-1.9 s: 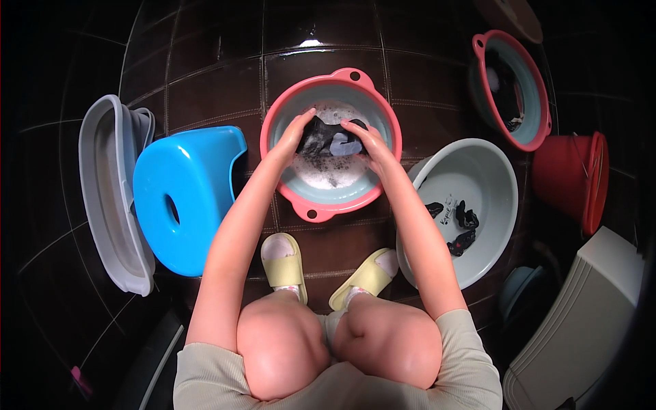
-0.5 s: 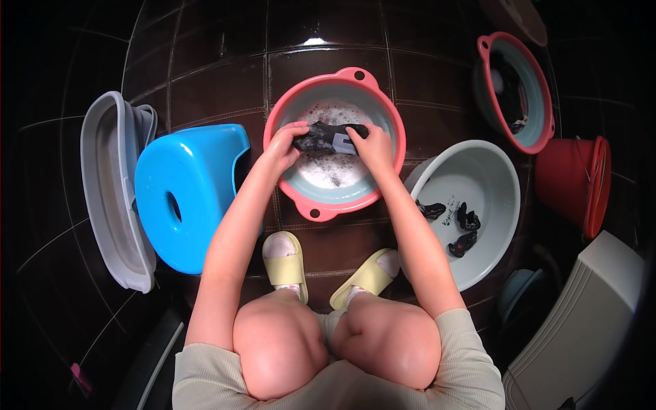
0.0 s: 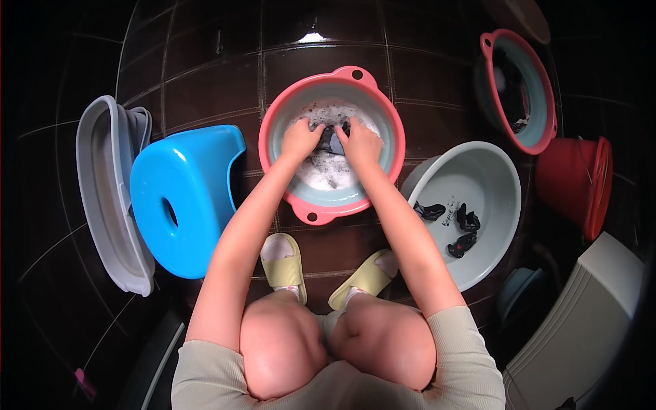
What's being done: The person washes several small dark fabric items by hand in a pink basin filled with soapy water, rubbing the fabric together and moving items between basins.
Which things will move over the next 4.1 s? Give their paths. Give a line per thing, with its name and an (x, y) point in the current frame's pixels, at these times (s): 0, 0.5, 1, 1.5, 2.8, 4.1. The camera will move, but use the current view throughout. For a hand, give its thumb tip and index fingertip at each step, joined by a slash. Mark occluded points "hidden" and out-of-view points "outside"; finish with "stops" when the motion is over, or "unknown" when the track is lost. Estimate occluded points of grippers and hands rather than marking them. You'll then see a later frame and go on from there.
black sock with gray patch: (330, 139) (333, 139) (333, 146) (338, 149) (346, 154) (329, 160)
left hand: (324, 126)/(311, 124) (328, 117)/(331, 124) (330, 126)/(344, 136) (336, 123)/(343, 137) (331, 136)/(332, 123) (327, 115)/(339, 133)
right hand: (339, 129)/(352, 127) (330, 119)/(338, 121) (329, 118)/(333, 128) (345, 115)/(348, 121) (342, 128)/(339, 136) (331, 119)/(330, 131)

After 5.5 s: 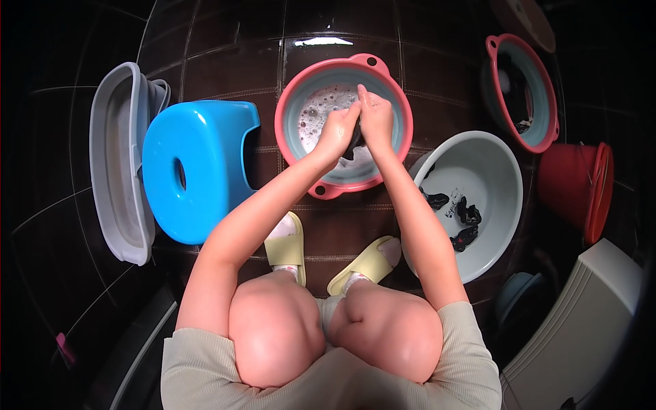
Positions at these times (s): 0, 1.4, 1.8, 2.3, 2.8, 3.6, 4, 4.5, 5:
black sock with gray patch: (355, 136) (335, 125) (332, 137) (326, 141) (332, 140) (336, 124) (343, 118) stops
left hand: (354, 102)/(362, 120) (330, 103)/(332, 115) (339, 104)/(348, 120) (333, 104)/(341, 117) (338, 98)/(346, 110) (338, 111)/(334, 112) (328, 102)/(318, 102) (336, 119)/(326, 120) (348, 97)/(355, 114)
right hand: (357, 89)/(353, 107) (344, 108)/(349, 117) (341, 101)/(339, 119) (336, 110)/(336, 129) (338, 103)/(337, 125) (352, 116)/(349, 122) (357, 102)/(348, 105) (354, 115)/(361, 115) (348, 96)/(355, 110)

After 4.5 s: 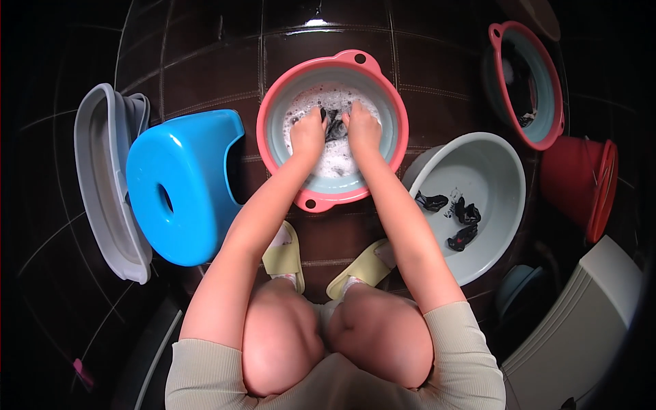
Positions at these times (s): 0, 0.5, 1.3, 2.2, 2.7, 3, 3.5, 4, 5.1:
black sock with gray patch: (334, 124) (335, 125) (346, 133) (348, 127) (337, 121) (333, 124) (340, 139) (323, 141) (329, 123)
left hand: (327, 119)/(317, 120) (338, 98)/(346, 116) (344, 102)/(352, 117) (339, 99)/(349, 103) (313, 114)/(311, 110) (314, 112)/(310, 108) (341, 110)/(350, 122) (324, 109)/(338, 115) (322, 117)/(322, 104)
right hand: (347, 113)/(354, 112) (337, 99)/(346, 113) (354, 92)/(351, 106) (373, 104)/(357, 105) (345, 115)/(360, 112) (345, 117)/(355, 115) (337, 113)/(342, 112) (315, 125)/(321, 133) (343, 114)/(340, 115)

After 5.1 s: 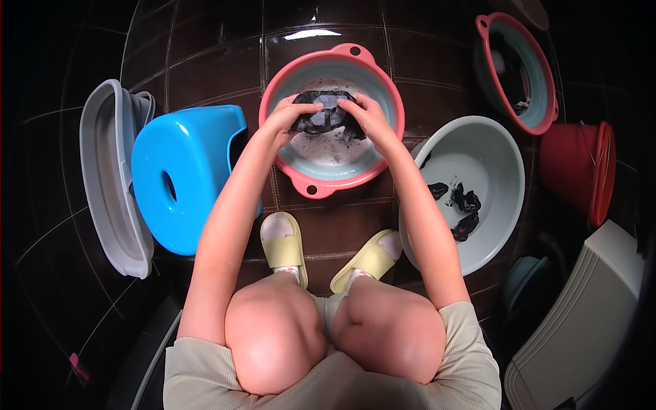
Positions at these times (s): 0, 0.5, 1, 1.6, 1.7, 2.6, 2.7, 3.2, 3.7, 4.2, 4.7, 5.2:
black sock with gray patch: (328, 113) (326, 117) (331, 123) (321, 106) (336, 133) (329, 123) (327, 122) (327, 114) (328, 128) (336, 127) (335, 129) (339, 112)
left hand: (322, 107)/(321, 97) (312, 106)/(311, 113) (319, 116)/(313, 116) (330, 94)/(336, 100) (333, 94)/(343, 111) (312, 103)/(308, 112) (317, 109)/(304, 116) (313, 107)/(313, 111) (322, 92)/(333, 116) (320, 120)/(306, 97) (319, 140)/(327, 122) (337, 125)/(340, 116)
right hand: (341, 103)/(339, 106) (344, 103)/(354, 106) (339, 112)/(354, 113) (324, 100)/(331, 109) (336, 93)/(337, 108) (340, 123)/(346, 122) (345, 114)/(356, 110) (345, 105)/(354, 104) (330, 105)/(324, 112) (356, 117)/(359, 96) (343, 142)/(346, 126) (338, 110)/(348, 108)

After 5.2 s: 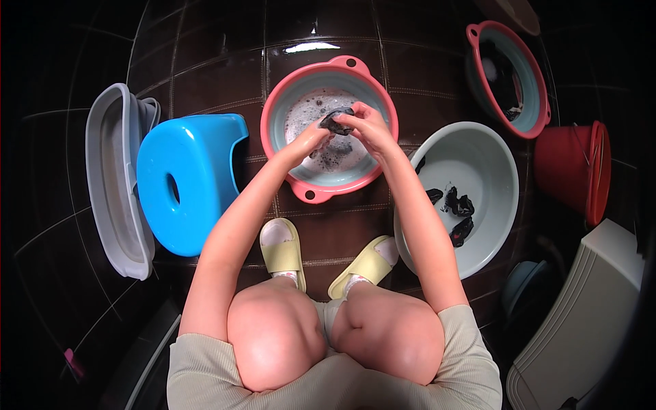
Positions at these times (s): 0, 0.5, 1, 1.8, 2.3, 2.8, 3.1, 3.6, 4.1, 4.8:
black sock with gray patch: (337, 121) (322, 140) (329, 135) (339, 151) (327, 158) (381, 155) (434, 179) (443, 179) stops
left hand: (335, 134)/(339, 125) (321, 116)/(325, 122) (341, 134)/(344, 135) (326, 143)/(342, 128) (329, 150)/(341, 134) (371, 161)/(379, 138) (428, 183)/(449, 169) (424, 170)/(442, 162) (335, 129)/(335, 101) (316, 144)/(321, 127)
right hand: (336, 119)/(346, 117) (334, 143)/(336, 134) (351, 137)/(338, 122) (332, 161)/(350, 170) (320, 159)/(329, 173) (381, 169)/(390, 147) (440, 195)/(459, 175) (437, 201)/(450, 185) (361, 144)/(359, 127) (342, 147)/(339, 128)

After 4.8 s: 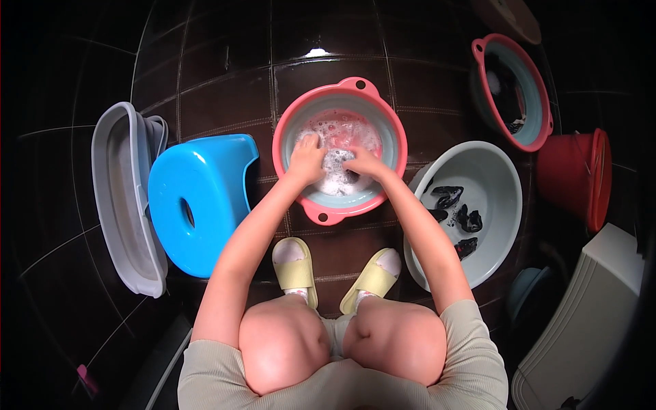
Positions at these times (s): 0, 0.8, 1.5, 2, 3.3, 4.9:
left hand: (320, 165)/(324, 147) (333, 143)/(335, 136) (333, 148)/(327, 139) (314, 138)/(324, 137) (307, 128)/(312, 131) (328, 120)/(331, 132)
right hand: (345, 166)/(341, 148) (347, 146)/(341, 132) (362, 148)/(365, 145) (360, 142)/(349, 141) (385, 118)/(375, 118) (341, 128)/(348, 131)

